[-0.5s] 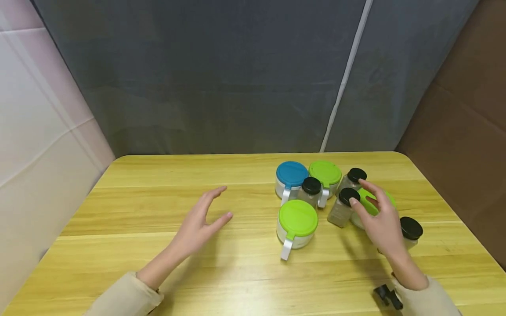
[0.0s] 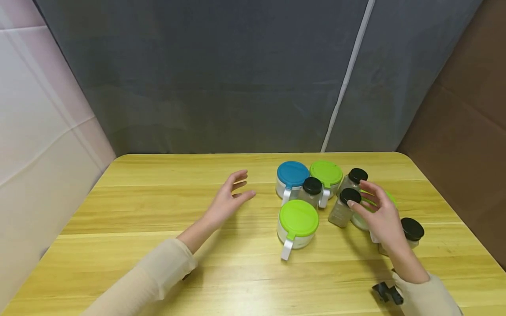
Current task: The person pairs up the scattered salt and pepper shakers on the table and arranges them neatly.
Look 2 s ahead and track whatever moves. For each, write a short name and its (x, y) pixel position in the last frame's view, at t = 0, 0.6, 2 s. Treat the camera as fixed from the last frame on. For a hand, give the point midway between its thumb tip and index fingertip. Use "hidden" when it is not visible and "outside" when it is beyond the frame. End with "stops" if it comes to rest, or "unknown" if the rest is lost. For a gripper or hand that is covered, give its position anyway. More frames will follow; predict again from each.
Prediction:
left hand: (241, 181) (265, 171) (279, 174)
right hand: (344, 191) (341, 192) (333, 195)

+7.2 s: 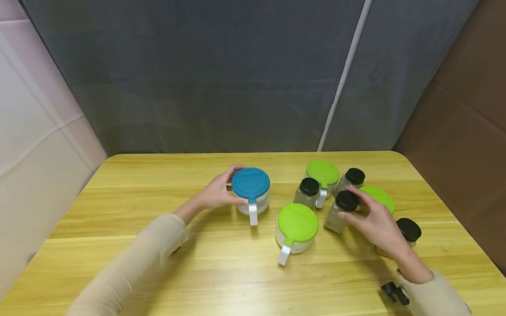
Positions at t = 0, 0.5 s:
blue-lidded seasoning pot: (251, 190) (226, 192)
left hand: (238, 183) (213, 186)

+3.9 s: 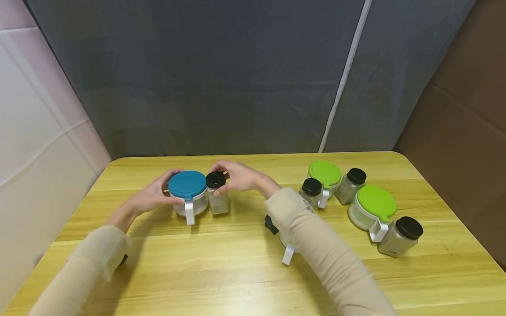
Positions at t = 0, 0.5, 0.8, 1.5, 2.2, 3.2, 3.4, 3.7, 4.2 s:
blue-lidded seasoning pot: (189, 191) (192, 194) (193, 194) (195, 187) (198, 179) (199, 176) stops
black-capped glass shaker: (217, 192) (221, 195) (220, 195) (221, 188) (223, 179) stops
left hand: (175, 184) (179, 187) (179, 188) (180, 180) (182, 174) (184, 170) unknown
right hand: (203, 184) (206, 186) (206, 186) (206, 181) (209, 172) (209, 167) (209, 167) (209, 167) (216, 157)

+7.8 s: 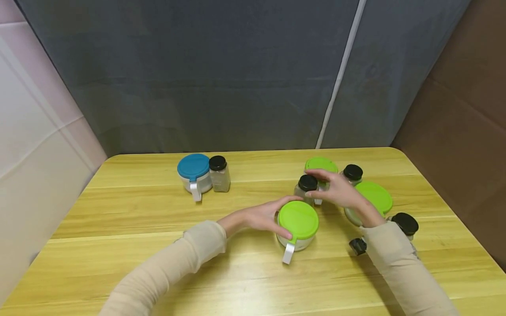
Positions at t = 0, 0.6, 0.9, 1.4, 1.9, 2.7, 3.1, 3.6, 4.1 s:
green-lidded seasoning pot: (297, 226) (298, 229) (298, 230) (298, 231) (288, 230) (258, 209) (250, 196) (253, 188) (255, 188)
black-capped glass shaker: (305, 190) (305, 190) (306, 190) (305, 191) (305, 192) (301, 191) (293, 183) (286, 177) (283, 180)
left hand: (286, 216) (285, 220) (286, 222) (285, 223) (277, 221) (246, 202) (236, 189) (240, 180) (241, 182)
right hand: (295, 183) (293, 183) (293, 184) (294, 183) (294, 184) (292, 180) (283, 172) (276, 165) (271, 169)

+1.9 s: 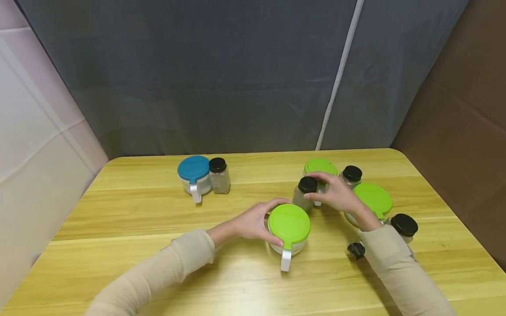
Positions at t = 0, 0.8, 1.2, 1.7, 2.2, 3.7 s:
green-lidded seasoning pot: (288, 231) (257, 210) (249, 197) (252, 190) (254, 190) (257, 188)
black-capped glass shaker: (304, 193) (300, 192) (293, 184) (285, 178) (283, 181) (282, 183)
left hand: (276, 222) (245, 203) (236, 190) (239, 182) (241, 183) (244, 181)
right hand: (293, 186) (291, 181) (282, 173) (275, 166) (270, 170) (270, 171)

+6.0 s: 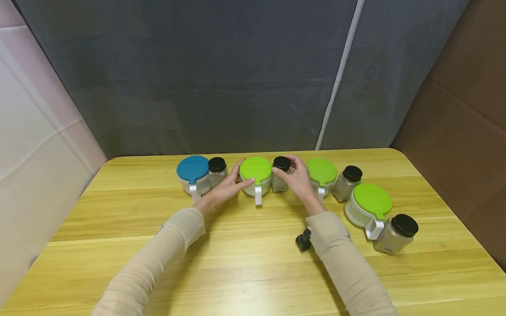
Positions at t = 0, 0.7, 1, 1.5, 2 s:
right hand: (268, 162) (268, 162) (269, 160) (281, 151) (310, 140)

